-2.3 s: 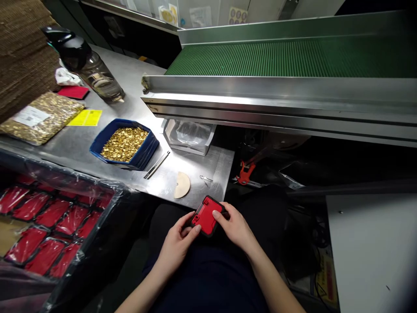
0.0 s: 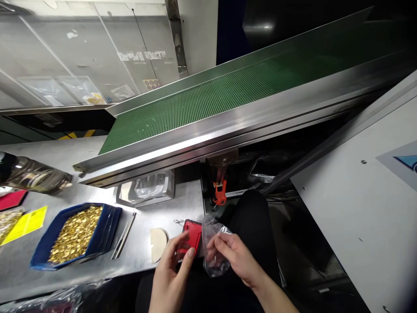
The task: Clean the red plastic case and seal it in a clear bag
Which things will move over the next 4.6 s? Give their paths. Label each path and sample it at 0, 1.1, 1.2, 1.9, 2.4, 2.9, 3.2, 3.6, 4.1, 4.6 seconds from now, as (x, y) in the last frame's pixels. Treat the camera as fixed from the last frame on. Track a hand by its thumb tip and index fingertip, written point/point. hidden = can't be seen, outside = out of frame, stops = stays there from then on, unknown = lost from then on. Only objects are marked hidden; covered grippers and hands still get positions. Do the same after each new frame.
red plastic case with black trim: (190, 237) (190, 237) (190, 237) (190, 237) (193, 240) (206, 238) (198, 267) (210, 268) (212, 248) (203, 266)
small clear plastic bag: (216, 246) (219, 243) (218, 248) (198, 281) (172, 300) (178, 288) (194, 252) (197, 254) (200, 245) (188, 262)
left hand: (196, 252)/(192, 236) (218, 264)/(211, 266) (208, 258)/(202, 267) (186, 281)/(181, 287) (161, 299)/outside (165, 289)/outside (184, 266)/(185, 288) (190, 267)/(192, 280) (195, 265)/(195, 269) (186, 266)/(183, 268)
right hand: (214, 238)/(206, 251) (211, 257)/(217, 261) (216, 252)/(224, 259) (206, 261)/(209, 269) (201, 238)/(204, 225) (209, 236)/(210, 239) (209, 284)/(210, 276) (217, 283)/(211, 280) (215, 259)/(215, 257) (204, 277)/(203, 274)

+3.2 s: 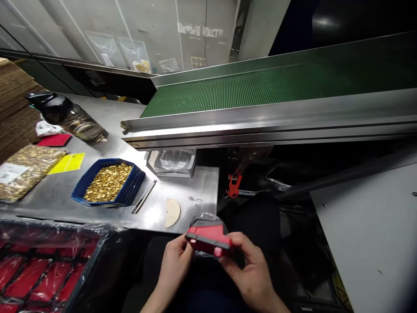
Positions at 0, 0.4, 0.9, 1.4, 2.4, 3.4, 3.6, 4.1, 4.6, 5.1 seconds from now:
red plastic case with black trim: (209, 239) (216, 244) (223, 228) (210, 241) (208, 230) (205, 233) (205, 232) (201, 232) (204, 224) (203, 222)
small clear plastic bag: (205, 226) (208, 229) (212, 222) (199, 233) (201, 227) (199, 233) (201, 232) (196, 232) (200, 225) (198, 222)
left hand: (195, 235)/(192, 253) (201, 237)/(199, 249) (205, 237)/(205, 241) (197, 235)/(195, 236) (188, 227)/(189, 230) (199, 233)/(199, 232) (193, 232)/(193, 229) (179, 223)/(179, 224) (187, 222)/(189, 227) (181, 222)/(181, 223)
right hand: (223, 255)/(224, 249) (222, 258)/(217, 254) (227, 237)/(225, 236) (211, 250)/(211, 247) (227, 238)/(215, 226) (214, 237)/(208, 237) (214, 243)/(212, 232) (221, 241)/(217, 243) (216, 240)/(208, 232) (219, 227)/(220, 230)

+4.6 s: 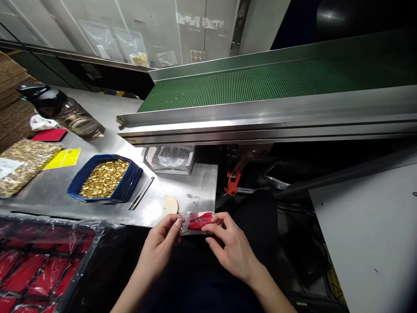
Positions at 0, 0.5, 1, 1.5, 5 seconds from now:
left hand: (184, 220)/(185, 224) (177, 219)/(178, 221) (192, 231)/(194, 221) (200, 225)/(201, 222) (187, 209)/(186, 207)
right hand: (212, 238)/(205, 230) (216, 224)/(217, 228) (212, 218)/(208, 221) (202, 233)/(200, 232) (185, 215)/(176, 208)

